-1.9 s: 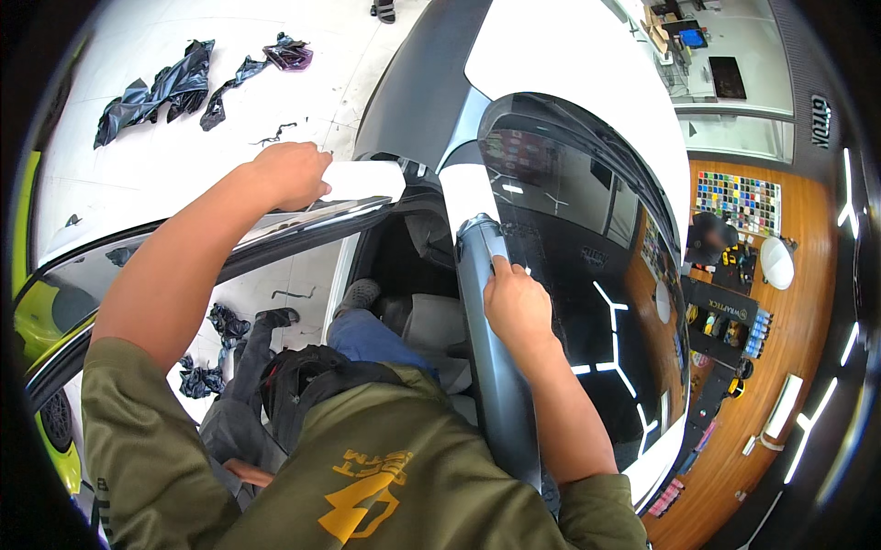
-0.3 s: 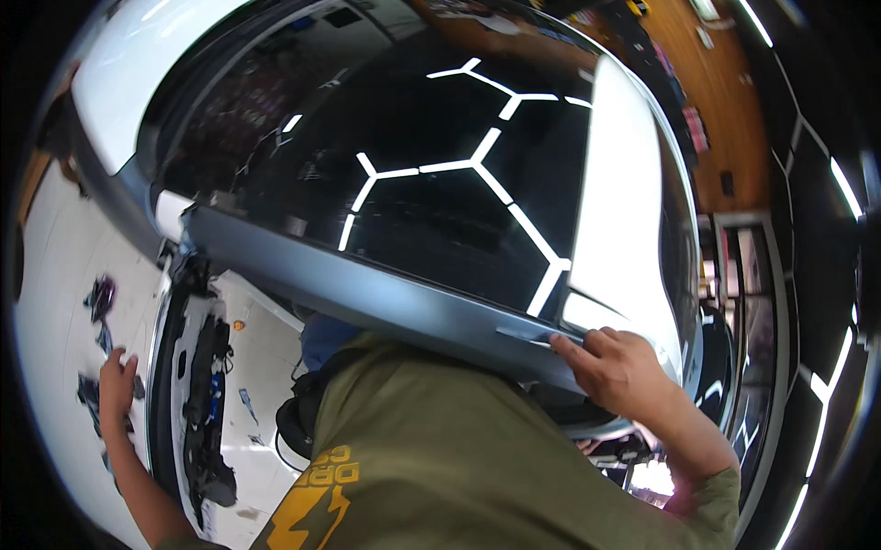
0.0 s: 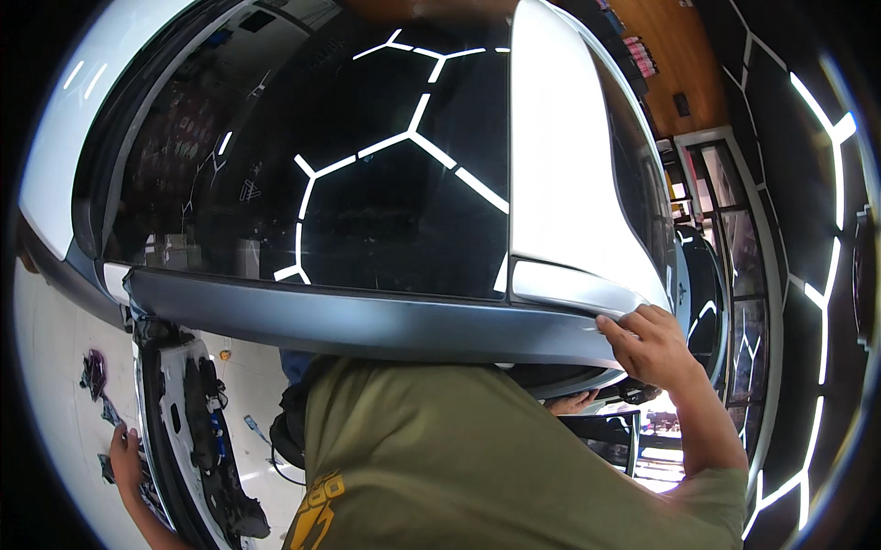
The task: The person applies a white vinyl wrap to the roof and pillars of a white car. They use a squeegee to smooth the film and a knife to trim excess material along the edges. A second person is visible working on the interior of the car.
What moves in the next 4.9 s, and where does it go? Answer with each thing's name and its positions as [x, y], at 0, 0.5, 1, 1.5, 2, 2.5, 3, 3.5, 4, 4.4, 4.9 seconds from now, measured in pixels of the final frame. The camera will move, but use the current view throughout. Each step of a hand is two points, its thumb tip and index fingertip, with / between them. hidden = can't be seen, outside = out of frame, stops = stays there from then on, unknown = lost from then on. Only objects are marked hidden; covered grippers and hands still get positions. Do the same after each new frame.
slim metal utility knife: [584, 320] [190, 196] [102, 431] [84, 412] [89, 405] [88, 405] [91, 405] [92, 395] [82, 400] [88, 401] [80, 395]
long blue-gray vinyl strip: [289, 305] [289, 305] [289, 305] [187, 281] [187, 285] [185, 283] [179, 283] [182, 280] [188, 293] [202, 294] [192, 288]
left hand: [130, 431]/[124, 425] [127, 416]/[122, 413] [89, 423]/[107, 420] [90, 415]/[108, 418] [92, 409]/[110, 411] [92, 410]/[110, 410] [95, 410]/[113, 410] [96, 400]/[110, 398] [92, 409]/[107, 407] [92, 407]/[109, 408] [84, 401]/[102, 409]
right hand: [619, 336]/[601, 318] [214, 224]/[218, 223] [115, 397]/[100, 375] [149, 272]/[146, 270] [150, 278]/[143, 280] [144, 281]/[141, 280] [139, 277]/[146, 272] [144, 280]/[149, 272] [147, 296]/[158, 288] [174, 299]/[155, 289] [162, 298]/[161, 298]

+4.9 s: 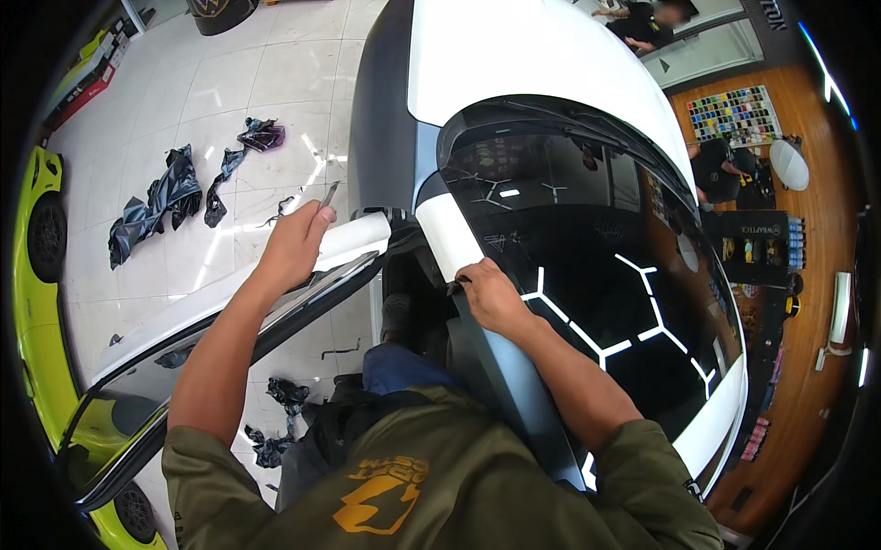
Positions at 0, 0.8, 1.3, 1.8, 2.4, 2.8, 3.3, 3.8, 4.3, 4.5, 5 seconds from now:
slim metal utility knife: [329, 197] [328, 186] [313, 183] [266, 204] [228, 238] [204, 320] [226, 300] [143, 283] [152, 290] [156, 292] [167, 299]
long blue-gray vinyl strip: [474, 302] [494, 350] [523, 397] [536, 390] [541, 389] [480, 321] [503, 325] [482, 288] [490, 329] [514, 377] [555, 486]
white car front door: [227, 323] [241, 320] [261, 303] [256, 300] [231, 305] [234, 300] [187, 325] [239, 282] [229, 282] [219, 301] [231, 291]
left hand: [331, 209]/[323, 229] [329, 199]/[322, 212] [311, 193]/[297, 202] [271, 217]/[253, 220] [235, 248]/[220, 251] [204, 322]/[188, 327] [218, 322]/[210, 304] [143, 320]/[119, 272] [162, 323]/[153, 308] [162, 328]/[154, 320] [157, 327]/[149, 319]
right hand: [466, 286]/[461, 281] [512, 388]/[500, 374] [547, 463]/[534, 449] [556, 485]/[550, 455] [548, 428]/[539, 394] [464, 329]/[463, 334] [484, 330]/[498, 304] [467, 296]/[470, 280] [486, 322]/[482, 317] [511, 362]/[506, 357] [556, 471]/[545, 469]

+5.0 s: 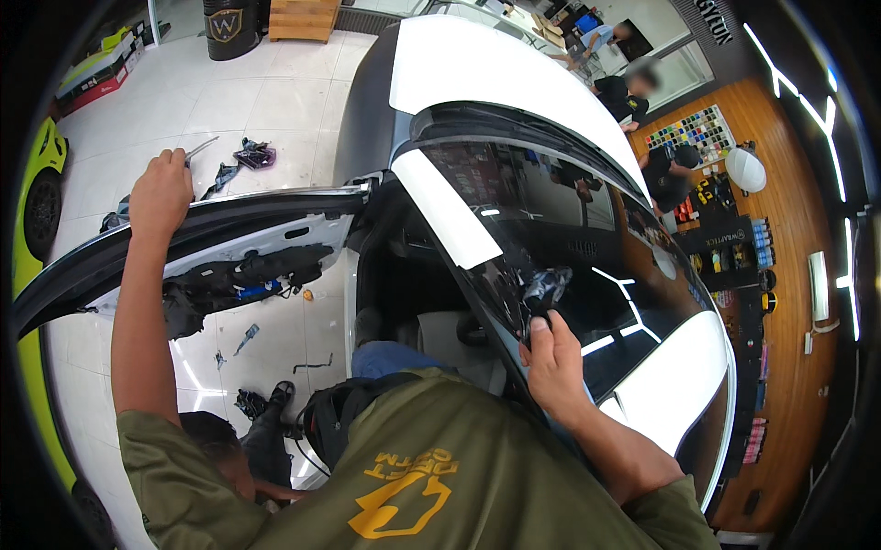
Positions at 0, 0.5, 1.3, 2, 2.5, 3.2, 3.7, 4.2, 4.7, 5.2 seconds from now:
slim metal utility knife: [200, 148] [196, 149] [182, 153] [171, 156] [174, 150] [169, 153] [180, 151] [191, 149] [197, 141] hidden
long blue-gray vinyl strip: [534, 293] [578, 356] [486, 272] [587, 441] [687, 496] [741, 373] [377, 234] [282, 391] [324, 108] [294, 170]
left hand: [181, 167]/[176, 163] [179, 168]/[174, 166] [177, 172]/[172, 168] [163, 172]/[158, 169] [164, 168]/[157, 165] [165, 165]/[159, 163] [174, 167]/[168, 168] [180, 163]/[173, 166] [178, 167]/[175, 164] [174, 171]/[169, 169]
right hand: [536, 317]/[524, 329] [570, 365]/[552, 361] [486, 275]/[480, 256] [650, 446]/[659, 427] [755, 517]/[747, 517] [781, 389]/[786, 383] [494, 218]/[473, 186] [316, 324]/[320, 315] [435, 47]/[441, 27] [468, 283]/[472, 275]

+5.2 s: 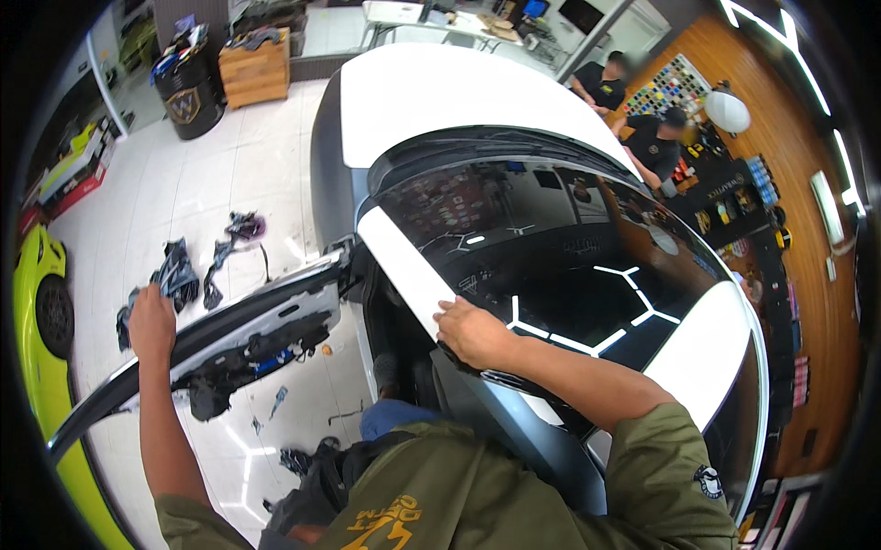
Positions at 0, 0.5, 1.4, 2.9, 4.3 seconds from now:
small blue-gray vinyl strip: [479, 371] [476, 364] [496, 432] [503, 404] [480, 383]
left hand: [160, 299]/[156, 297] [160, 301]/[156, 299] [373, 249]/[371, 240] [554, 321]/[551, 313] [627, 442]/[629, 434]
right hand: [440, 341]/[444, 331] [445, 401]/[445, 398] [397, 329]/[401, 333] [446, 346]/[433, 349] [457, 362]/[444, 375]

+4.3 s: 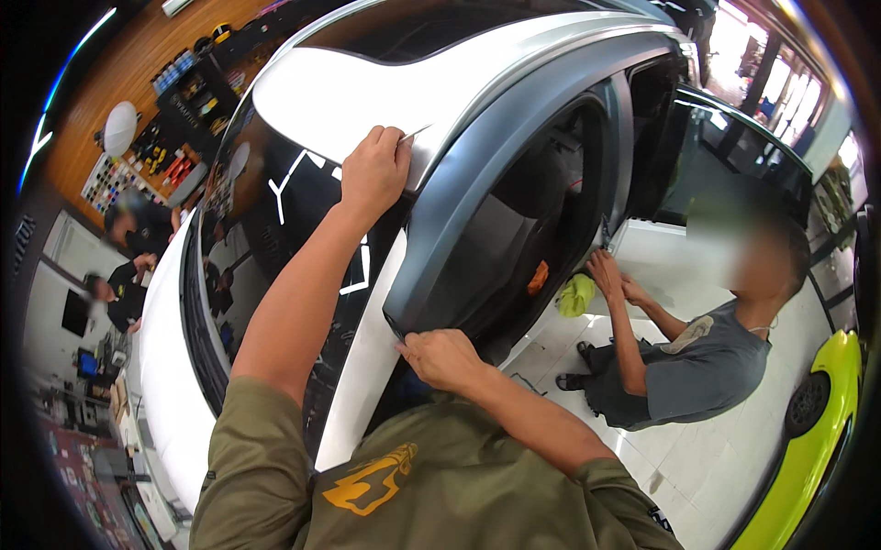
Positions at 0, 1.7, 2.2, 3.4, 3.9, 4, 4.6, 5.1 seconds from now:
slim metal utility knife: [413, 135] [385, 156] [407, 153] [385, 136] [369, 139] [371, 141] [377, 158] [586, 59]
small blue-gray vinyl strip: [399, 326] [534, 204] [536, 335] [533, 388] stops
left hand: [405, 142]/[397, 143] [380, 160]/[377, 159] [402, 156]/[397, 152] [393, 145]/[383, 144] [381, 143]/[372, 145] [383, 146]/[375, 148] [387, 150]/[397, 147] [454, 108]/[453, 85]
right hand: [399, 347]/[419, 351] [543, 221]/[555, 224] [534, 315]/[552, 291] [465, 197]/[468, 226] [458, 199]/[451, 228] [462, 206]/[455, 233] [493, 219]/[505, 194] [532, 88]/[529, 95]

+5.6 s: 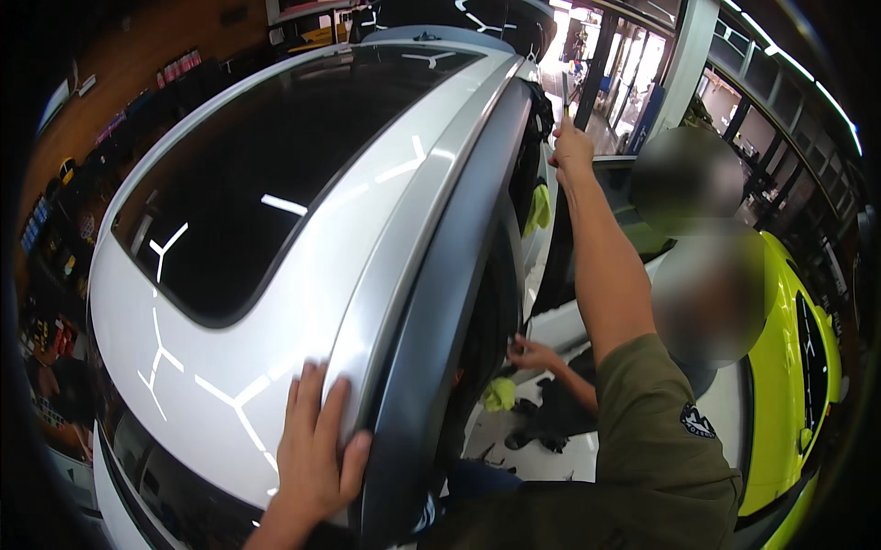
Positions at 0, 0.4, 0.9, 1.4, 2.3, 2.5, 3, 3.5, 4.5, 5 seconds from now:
slim metal utility knife: [564, 96] [527, 86] hidden hidden [470, 265] [446, 333] [409, 487] outside outside outside
left hand: [359, 443]/[330, 386] [327, 449]/[290, 402] [327, 445]/[300, 419] [346, 435]/[308, 394] [370, 407]/[317, 363] [364, 400]/[312, 360] [312, 425]/[321, 405] outside/[355, 543] [354, 548]/[355, 547] [353, 549]/[354, 549]
right hand: [556, 119]/[549, 124] [523, 94]/[530, 98] [522, 90]/[528, 93] [516, 100]/[518, 105] [465, 277]/[478, 263] [442, 354]/[460, 333] [412, 505]/[428, 483] outside outside outside

